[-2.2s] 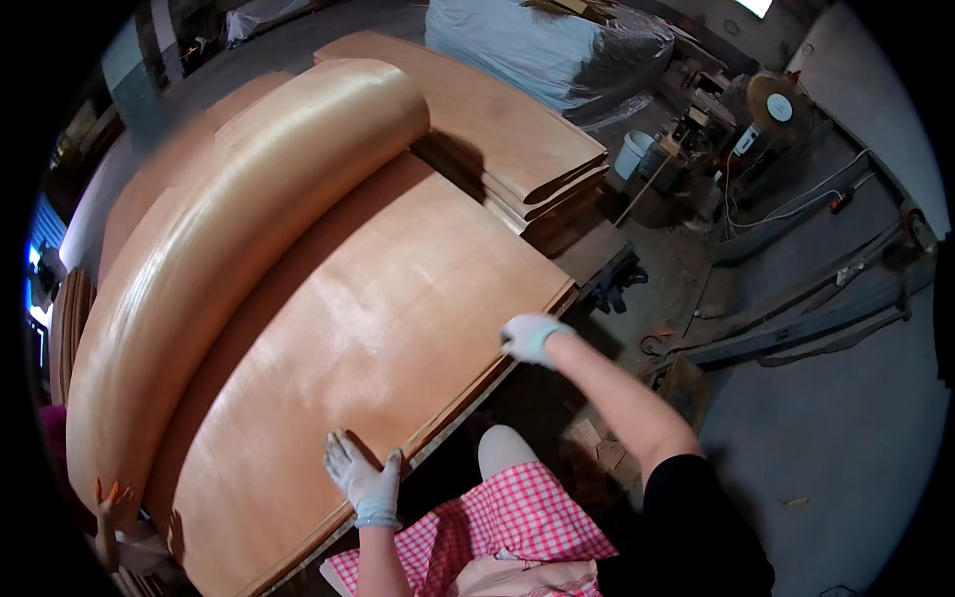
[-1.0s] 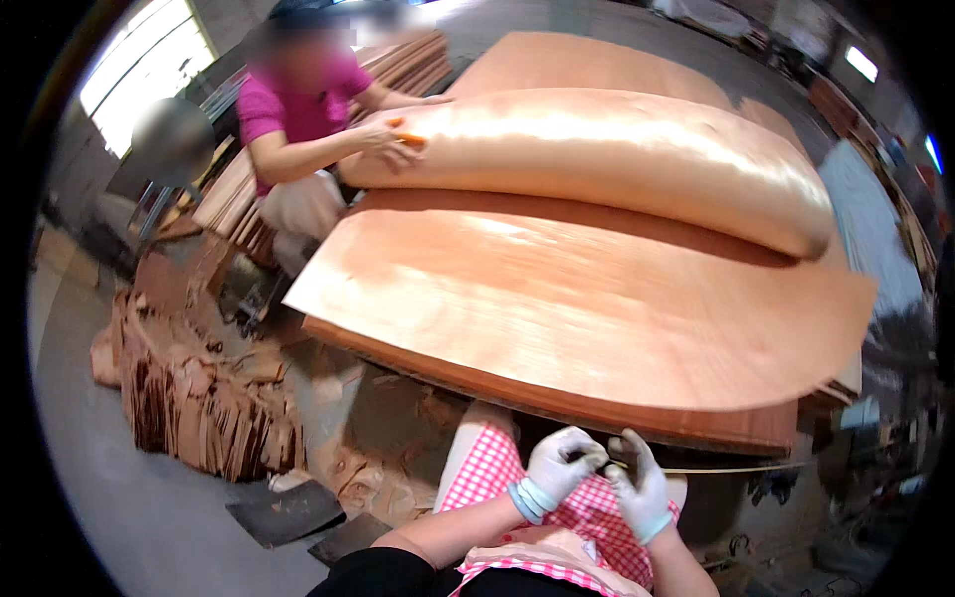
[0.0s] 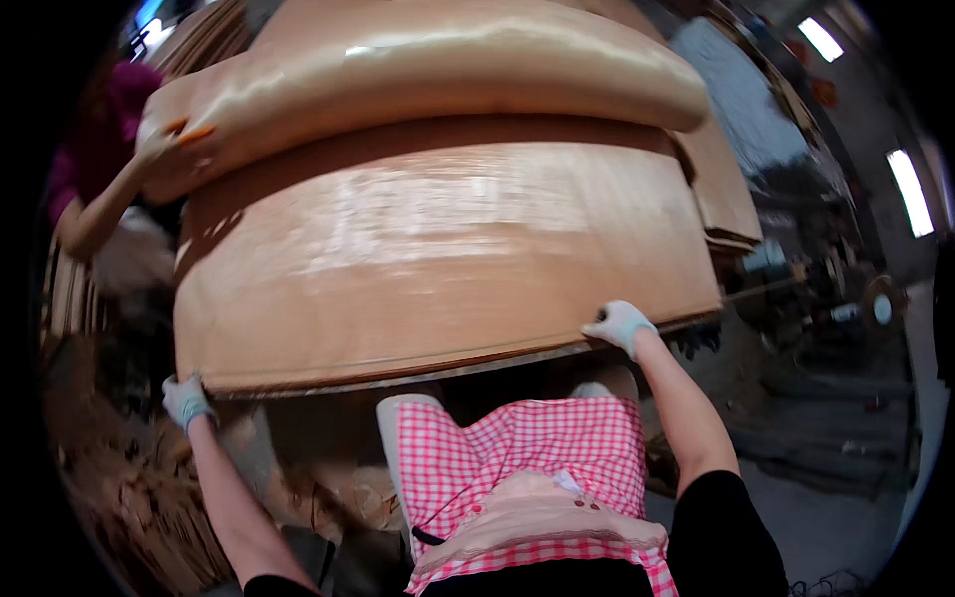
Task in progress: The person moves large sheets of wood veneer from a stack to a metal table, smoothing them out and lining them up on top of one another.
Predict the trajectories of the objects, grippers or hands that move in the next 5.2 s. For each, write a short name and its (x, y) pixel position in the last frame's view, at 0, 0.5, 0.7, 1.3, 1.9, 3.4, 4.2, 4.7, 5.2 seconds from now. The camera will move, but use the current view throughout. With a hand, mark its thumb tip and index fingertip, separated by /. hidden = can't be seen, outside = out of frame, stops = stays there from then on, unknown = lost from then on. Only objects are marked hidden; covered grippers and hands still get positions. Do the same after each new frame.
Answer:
thin tan veneer tape: (410, 363) (569, 328) (624, 319) (733, 322) (616, 381) (576, 333) (703, 316) (662, 361) (430, 353)
left hand: (190, 375)/(174, 375) (537, 330)/(511, 277) (524, 331)/(492, 275) (519, 334)/(490, 282) (566, 397)/(563, 389) (550, 333)/(527, 280) (529, 343)/(510, 287) (608, 385)/(606, 364) (319, 370)/(320, 370)
right hand: (585, 332)/(601, 326) (563, 327)/(571, 321) (635, 316)/(631, 314) (720, 309)/(721, 314) (564, 402)/(554, 381) (570, 330)/(582, 326) (707, 313)/(708, 315) (622, 384)/(620, 380) (584, 357)/(580, 354)

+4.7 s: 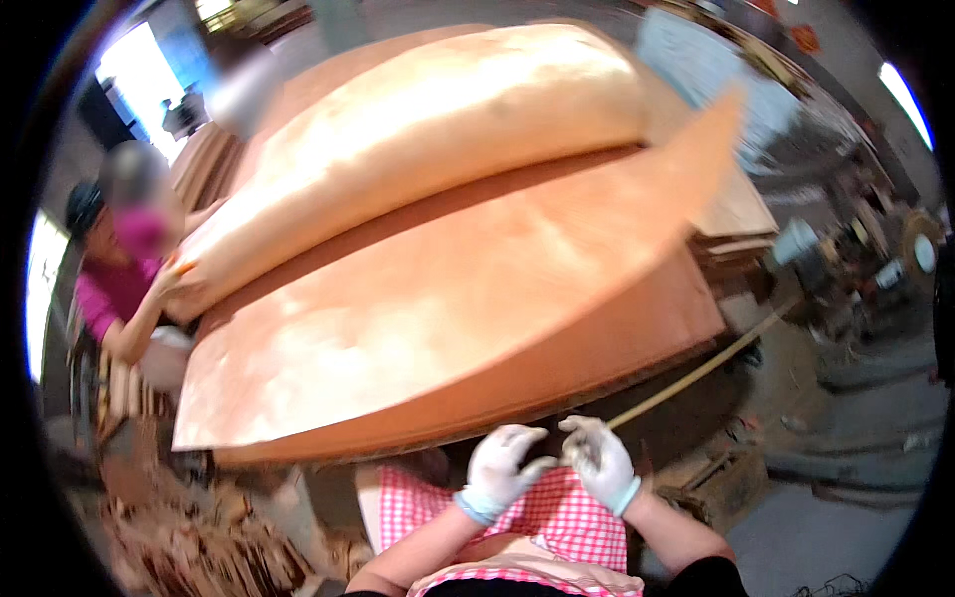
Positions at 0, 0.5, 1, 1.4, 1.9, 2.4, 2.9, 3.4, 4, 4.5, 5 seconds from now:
thin tan veneer tape: (619, 421) (382, 436) (352, 447) (517, 405) (588, 380) (707, 336) (646, 416) (398, 437) (371, 442) (541, 392) (703, 327)
left hand: (547, 456)/(542, 435) (309, 451)/(308, 451) (234, 456)/(232, 456) (252, 425)/(221, 419) (498, 400)/(460, 352) (488, 408)/(455, 358) (561, 461)/(552, 437) (311, 445)/(310, 443) (238, 451)/(235, 450) (494, 396)/(452, 353) (496, 403)/(455, 354)
right hand: (569, 452)/(568, 448) (523, 429)/(523, 425) (562, 389)/(582, 382) (543, 395)/(564, 389) (593, 379)/(589, 377) (709, 330)/(713, 332) (601, 441)/(603, 436) (530, 425)/(534, 418) (569, 387)/(592, 382) (544, 391)/(561, 384) (709, 325)/(707, 323)

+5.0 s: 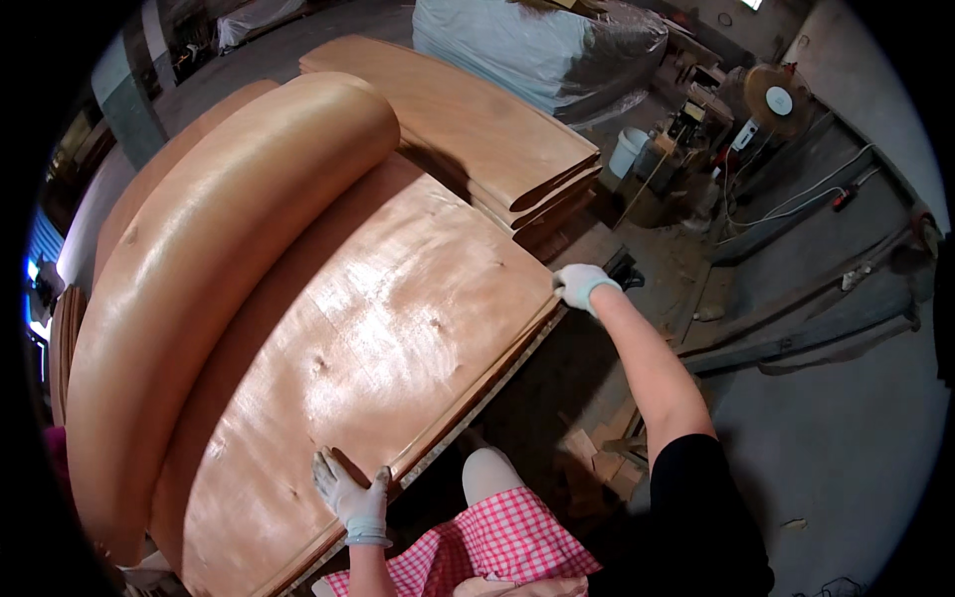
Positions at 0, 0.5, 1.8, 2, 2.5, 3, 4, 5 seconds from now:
thin tan veneer tape: (555, 297) (581, 301) (301, 560) (304, 561) (317, 545) (415, 450) (587, 305) (291, 568)
left hand: (383, 475)/(321, 450) (387, 476)/(347, 463) outside outside outside (389, 467)/(338, 441) (383, 477)/(348, 463) outside
right hand: (560, 292)/(558, 290) (550, 318)/(553, 314) (443, 425)/(462, 407) (441, 435)/(459, 418) (412, 443)/(431, 423) (416, 446)/(434, 430) (553, 318)/(557, 310) (420, 447)/(421, 439)

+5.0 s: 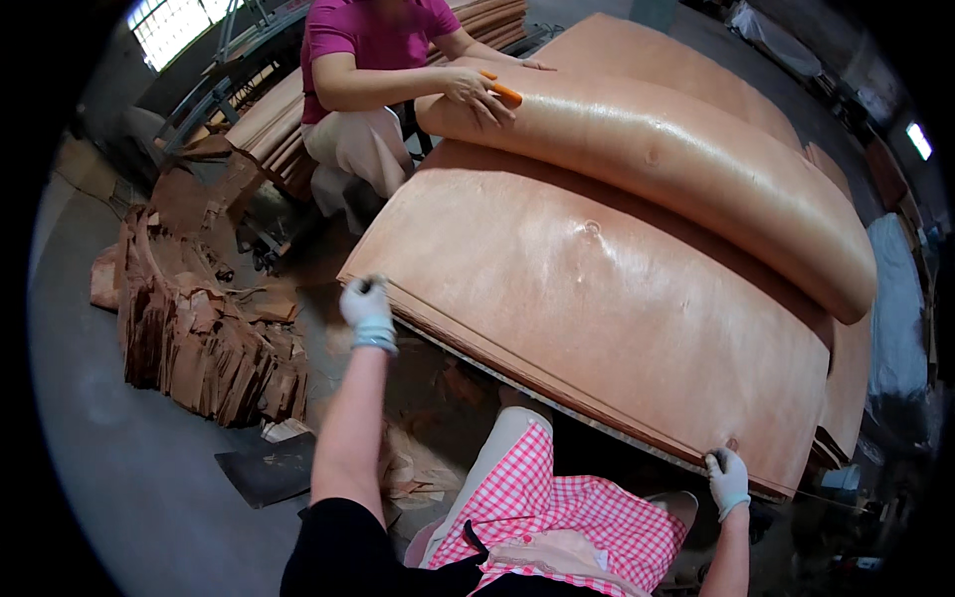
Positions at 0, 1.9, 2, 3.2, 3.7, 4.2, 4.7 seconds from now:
thin tan veneer tape: (537, 373) (783, 491) (785, 492) (734, 504) (590, 397) (544, 376) (687, 453)
left hand: (380, 276)/(378, 280) (628, 417)/(639, 362) (628, 416)/(640, 363) (671, 502)/(682, 480) (488, 335)/(487, 332) (376, 267)/(371, 266) (626, 402)/(623, 350)
right hand: (708, 460)/(710, 457) (785, 488)/(782, 492) (786, 489)/(783, 492) (704, 499)/(705, 496) (692, 461)/(693, 459) (712, 467)/(722, 472) (692, 454)/(702, 459)

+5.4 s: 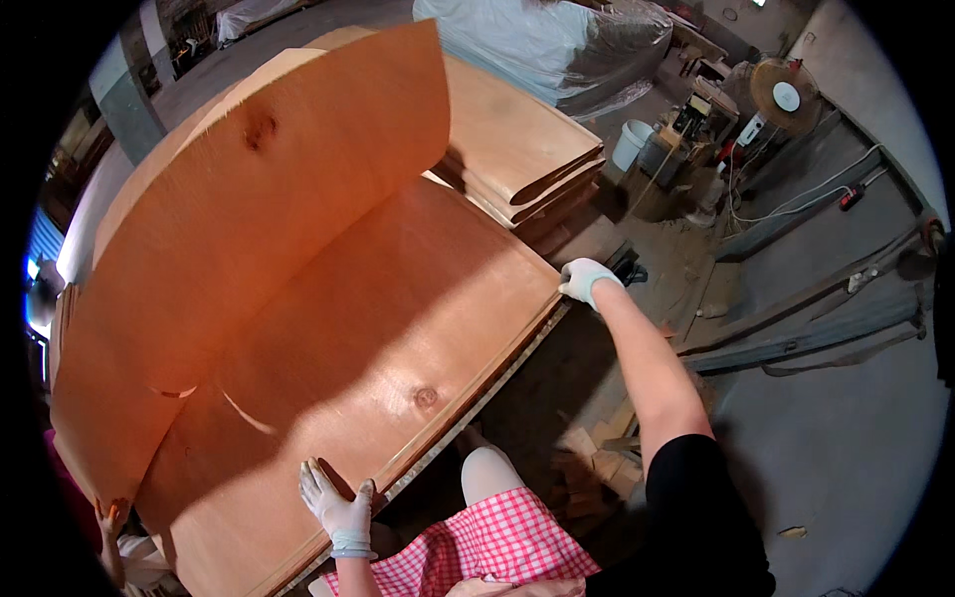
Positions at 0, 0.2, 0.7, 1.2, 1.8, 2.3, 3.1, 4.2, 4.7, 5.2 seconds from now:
thin tan veneer tape: (560, 293) (564, 288) (585, 292) (395, 541) (280, 576) (295, 563) (398, 463) (499, 428) (395, 562) (291, 572)
left hand: (364, 489)/(307, 461) (359, 492)/(301, 467) (407, 512)/(386, 503) (382, 561)/(371, 548) outside outside (376, 472)/(317, 450) (423, 510)/(401, 497) (375, 568)/(368, 563) outside
right hand: (559, 293)/(560, 285) (542, 295)/(557, 295) (544, 312)/(550, 315) (367, 570)/(368, 564) (412, 457)/(420, 450) (421, 443)/(435, 424) (399, 458)/(412, 442) (460, 468)/(461, 461) (359, 589)/(353, 574) (423, 447)/(426, 441)

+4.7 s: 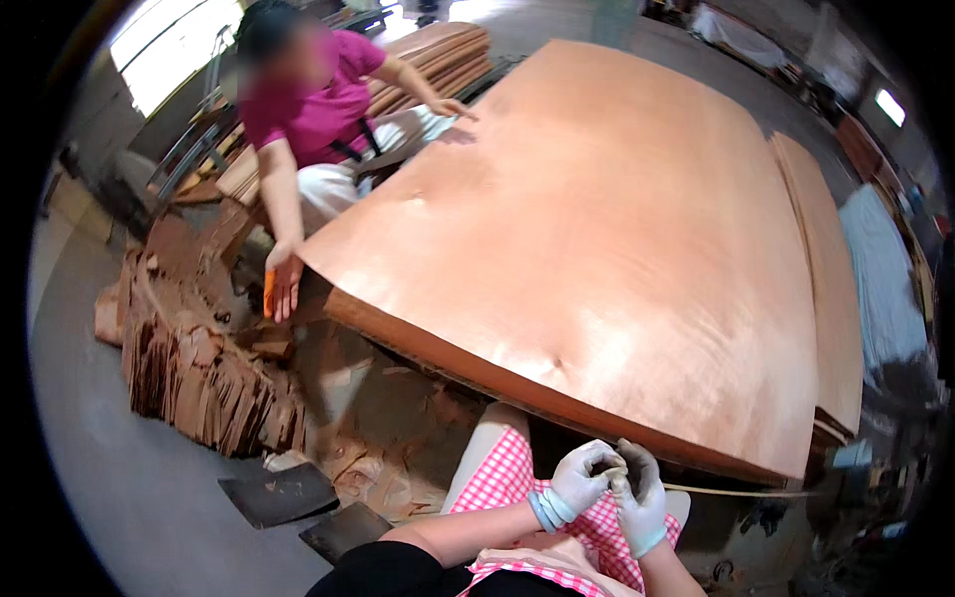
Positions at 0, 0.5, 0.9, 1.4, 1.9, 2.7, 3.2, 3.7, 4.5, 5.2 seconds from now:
thin tan veneer tape: (664, 487) (508, 386) (480, 362) (472, 363) (490, 369) (642, 434) (725, 455) (772, 475) (760, 474) (782, 480)
left hand: (619, 472)/(620, 465) (376, 316)/(372, 319) (344, 291)/(343, 297) (341, 292)/(338, 296) (340, 298)/(330, 297) (554, 375)/(544, 327) (613, 413)/(613, 358) (590, 407)/(599, 356) (593, 405)/(602, 356) unknown
right hand: (622, 473)/(622, 460) (699, 454)/(701, 454) (679, 444)/(682, 447) (667, 439)/(669, 445) (669, 437)/(677, 441) (648, 434)/(657, 437) (731, 458)/(730, 456) (780, 473)/(780, 473) (759, 479)/(763, 473) (784, 474)/(782, 473)

